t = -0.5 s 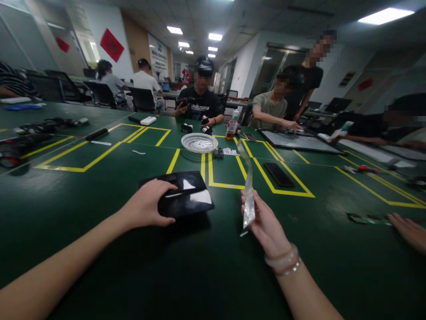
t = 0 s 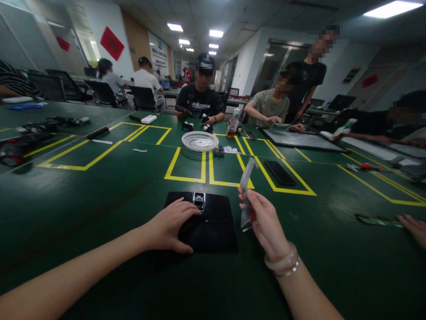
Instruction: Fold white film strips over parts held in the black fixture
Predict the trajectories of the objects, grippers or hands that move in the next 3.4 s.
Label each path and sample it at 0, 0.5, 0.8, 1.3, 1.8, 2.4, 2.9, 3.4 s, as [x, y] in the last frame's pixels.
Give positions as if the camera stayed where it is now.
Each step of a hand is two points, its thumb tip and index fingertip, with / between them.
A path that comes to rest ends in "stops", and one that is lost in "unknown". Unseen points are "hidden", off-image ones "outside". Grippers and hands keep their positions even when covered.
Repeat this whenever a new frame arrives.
black glossy fixture plate: [200, 221] [198, 219] [197, 219] [198, 219] [190, 206] [79, 171] [48, 182] [45, 183]
white film strip: [245, 184] [184, 226] [183, 231] [180, 230] [173, 220] [86, 177] [60, 182] [76, 177]
left hand: [190, 252]/[203, 214] [189, 238]/[200, 228] [190, 237]/[197, 235] [193, 255]/[203, 214] [180, 234]/[194, 201] [107, 171]/[83, 164] [85, 176]/[55, 179] [90, 175]/[78, 173]
right hand: [246, 191]/[242, 190] [210, 236]/[205, 229] [211, 243]/[209, 234] [212, 233]/[208, 226] [234, 207]/[228, 194] [248, 193]/[251, 189] [248, 194]/[251, 189] [245, 195]/[247, 189]

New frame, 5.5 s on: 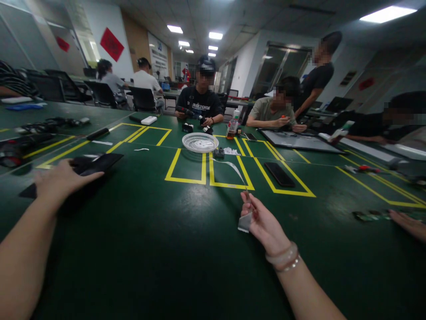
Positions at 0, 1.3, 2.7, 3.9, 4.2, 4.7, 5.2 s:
black glossy fixture plate: [75, 174] [200, 220] [182, 204] [76, 182] stops
white film strip: hidden [181, 230] [168, 216] [98, 193] [84, 189] [174, 212] [206, 183]
left hand: [103, 171]/[83, 175] [195, 238]/[199, 232] [181, 229]/[189, 198] unknown

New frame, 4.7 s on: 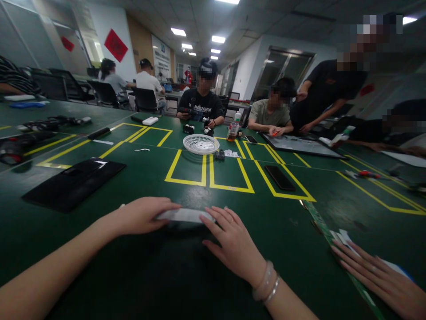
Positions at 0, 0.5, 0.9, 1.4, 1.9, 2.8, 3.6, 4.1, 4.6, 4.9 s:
black glossy fixture plate: [76, 183] [76, 183] [77, 181] [171, 196] [196, 226] [196, 221] [174, 194] [75, 174] [62, 180] [52, 184]
white film strip: [173, 214] [205, 185] [236, 176] [256, 179] [244, 176] [178, 230] [161, 203] [79, 176] [78, 183] [77, 188]
left hand: [163, 218]/[179, 207] [140, 182]/[131, 173] [107, 178]/[88, 175] [173, 217]/[175, 188] [194, 261]/[203, 224] [186, 242]/[194, 235] [173, 214]/[177, 189] [103, 173]/[85, 172] unknown
right hand: [209, 238]/[200, 218] [230, 208]/[230, 195] [245, 197]/[244, 192] [257, 193]/[254, 193] [248, 197]/[246, 190] [212, 244]/[208, 238] [223, 222]/[216, 215] [226, 217]/[222, 216] stops

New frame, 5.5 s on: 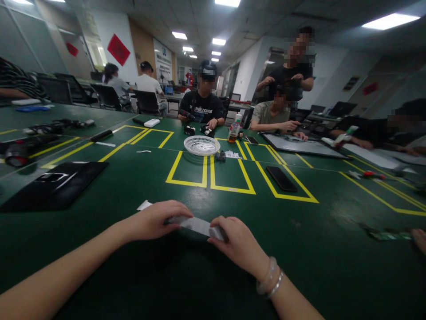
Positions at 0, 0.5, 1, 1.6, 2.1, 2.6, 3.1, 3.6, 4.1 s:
black glossy fixture plate: [57, 185] [55, 184] [83, 176] [196, 222] [197, 223] [197, 223] [197, 222] [151, 176] [65, 182]
white film strip: [183, 221] [252, 184] [257, 194] [254, 182] [182, 222] [176, 232] [177, 232] [144, 184] [74, 183]
left hand: [177, 225]/[191, 216] [105, 176]/[80, 177] [110, 179]/[104, 175] [189, 251]/[201, 214] [195, 251]/[197, 248] [190, 237]/[194, 235] [194, 257]/[203, 218] [154, 190]/[149, 169] [98, 175]/[74, 179]
right hand: [212, 240]/[210, 228] [253, 195]/[251, 193] [255, 195]/[253, 199] [248, 199]/[248, 193] [213, 235]/[209, 220] [211, 244]/[208, 237] [210, 238]/[208, 230] [222, 222]/[216, 216] [223, 221]/[217, 218]

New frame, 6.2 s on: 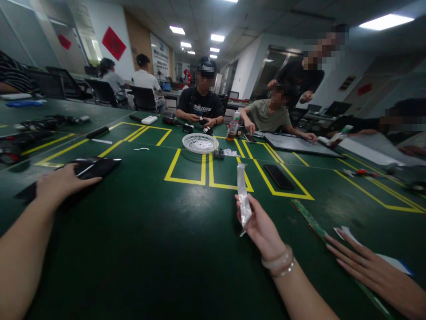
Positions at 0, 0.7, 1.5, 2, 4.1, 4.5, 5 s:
black glossy fixture plate: [71, 178] [195, 220] [193, 218] [194, 218] [62, 180] stops
white film strip: [242, 187] [244, 189] [174, 226] [176, 227] [90, 190] [147, 184] [187, 203]
left hand: [103, 174]/[83, 168] [187, 248]/[201, 212] [191, 241]/[196, 231] [191, 247]/[200, 209] [102, 176]/[94, 167] [145, 187]/[155, 168] [169, 209]/[178, 183]
right hand: [246, 195]/[241, 194] [248, 193]/[242, 192] [211, 234]/[205, 231] [216, 225]/[209, 215] [221, 220]/[213, 216] [219, 222]/[212, 219] [218, 220]/[218, 213]

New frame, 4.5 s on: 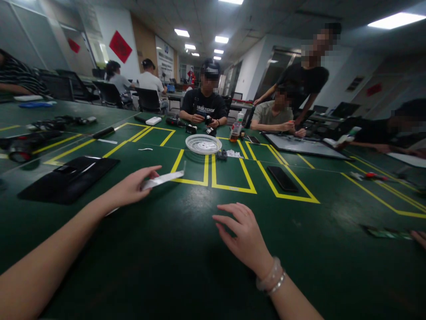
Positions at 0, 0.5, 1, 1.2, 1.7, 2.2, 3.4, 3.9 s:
black glossy fixture plate: [71, 179] [71, 179] [70, 178] [87, 174] [192, 216] stops
white film strip: [150, 184] [190, 204] [243, 178] [251, 189] [251, 188] [234, 177] [179, 221] [180, 223]
left hand: [149, 187]/[158, 169] [171, 209]/[181, 183] [101, 176]/[77, 179] [111, 174]/[94, 168] [184, 239]/[197, 206] [188, 245]/[202, 217] [190, 233]/[196, 229] [192, 245]/[198, 227]
right hand: [221, 224]/[215, 220] [220, 221]/[221, 215] [251, 197]/[245, 194] [253, 197]/[245, 193] [254, 196]/[249, 192] [233, 209]/[231, 200] [215, 236]/[204, 231] [213, 236]/[206, 232]

